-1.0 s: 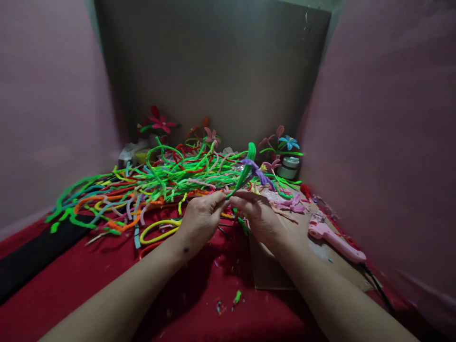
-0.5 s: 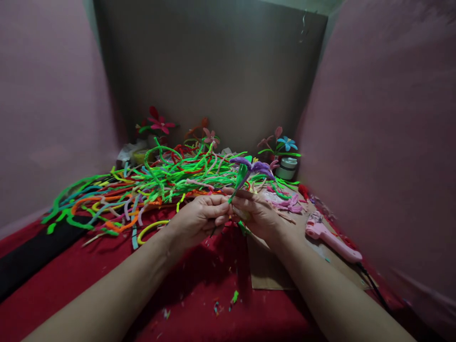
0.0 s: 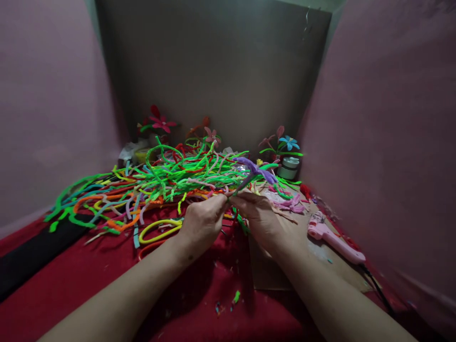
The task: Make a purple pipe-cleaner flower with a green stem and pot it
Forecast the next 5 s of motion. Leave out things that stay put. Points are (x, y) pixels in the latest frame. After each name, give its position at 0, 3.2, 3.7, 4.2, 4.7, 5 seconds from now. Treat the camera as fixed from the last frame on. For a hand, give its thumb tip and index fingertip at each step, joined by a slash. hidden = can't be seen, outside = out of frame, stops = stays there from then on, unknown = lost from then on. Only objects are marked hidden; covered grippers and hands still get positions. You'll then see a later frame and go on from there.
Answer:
purple pipe-cleaner flower with green leaf and stem: (246, 180) (247, 182) (248, 184) (253, 171) (253, 178) (247, 179)
left hand: (229, 205)/(228, 213) (231, 207)/(229, 217) (226, 212)/(231, 218) (236, 196)/(228, 207) (236, 209)/(236, 214) (234, 206)/(231, 217)

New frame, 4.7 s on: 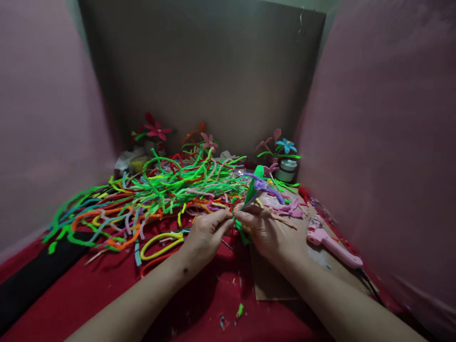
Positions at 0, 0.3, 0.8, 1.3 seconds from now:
left hand: (236, 223)/(236, 228) (234, 220)/(231, 231) (236, 225)/(235, 237) (233, 221)/(230, 232)

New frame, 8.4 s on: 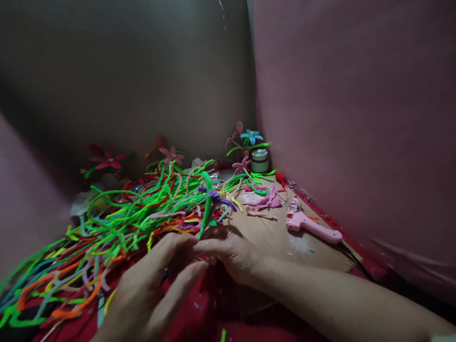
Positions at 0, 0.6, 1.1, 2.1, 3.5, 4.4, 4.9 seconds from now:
purple pipe-cleaner flower with green leaf and stem: (208, 207) (217, 213) (207, 215) (208, 219) (201, 211) (210, 212) (200, 214)
left hand: (202, 269)/(197, 250) (194, 259)/(197, 252) (194, 256)/(200, 264) (194, 255)/(203, 261) (192, 252)/(198, 265) (196, 253)/(199, 263) (191, 247)/(193, 257)
right hand: (195, 248)/(201, 253) (196, 246)/(198, 252) (192, 253)/(192, 260) (184, 258)/(182, 265) (188, 252)/(184, 257) (196, 247)/(189, 253) (188, 252)/(185, 258)

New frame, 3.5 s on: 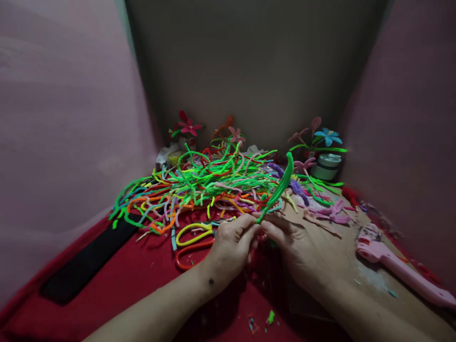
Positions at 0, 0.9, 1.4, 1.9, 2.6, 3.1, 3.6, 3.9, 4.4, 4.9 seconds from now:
purple pipe-cleaner flower with green leaf and stem: (279, 192) (286, 196) (277, 195) (283, 198) (282, 195) (286, 199) (277, 195) (281, 194) (279, 195) (285, 197)
left hand: (260, 225)/(263, 239) (264, 227)/(265, 238) (262, 220)/(261, 230) (263, 224)/(266, 235) (265, 226)/(265, 234) (257, 235)/(262, 237) (264, 227)/(265, 237) (264, 227)/(267, 241) (262, 224)/(263, 232) (265, 228)/(265, 238)

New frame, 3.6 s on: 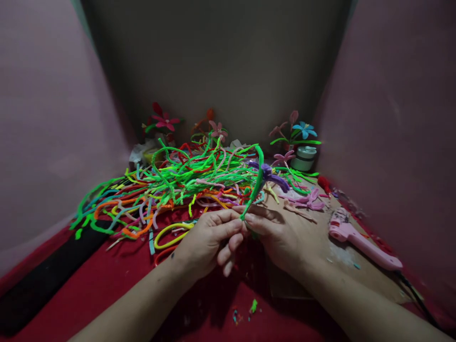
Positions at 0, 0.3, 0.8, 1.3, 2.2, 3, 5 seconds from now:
purple pipe-cleaner flower with green leaf and stem: (256, 188) (260, 187) (258, 189) (264, 190) (266, 188) (264, 190) (230, 201)

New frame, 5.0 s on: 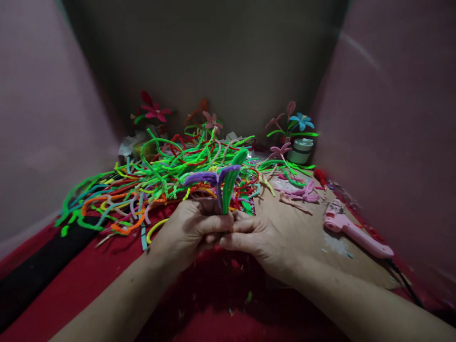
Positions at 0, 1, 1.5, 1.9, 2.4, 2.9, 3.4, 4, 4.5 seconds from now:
purple pipe-cleaner flower with green leaf and stem: (222, 194) (222, 201) (224, 201) (230, 195) (223, 203) (229, 195) (220, 197) (229, 195) (228, 201)
left hand: (236, 221)/(232, 226) (233, 217)/(234, 221) (235, 218)/(235, 225) (235, 221)/(226, 222) (232, 217)/(230, 224) (233, 215)/(232, 210) (230, 217)/(232, 210) (233, 217)/(232, 207) (236, 220)/(234, 223)
right hand: (219, 242)/(211, 240) (221, 242)/(211, 249) (219, 259)/(205, 256) (220, 241)/(210, 243) (222, 248)/(214, 261) (225, 236)/(224, 244) (221, 237)/(216, 244) (224, 237)/(212, 242) (229, 242)/(227, 255)

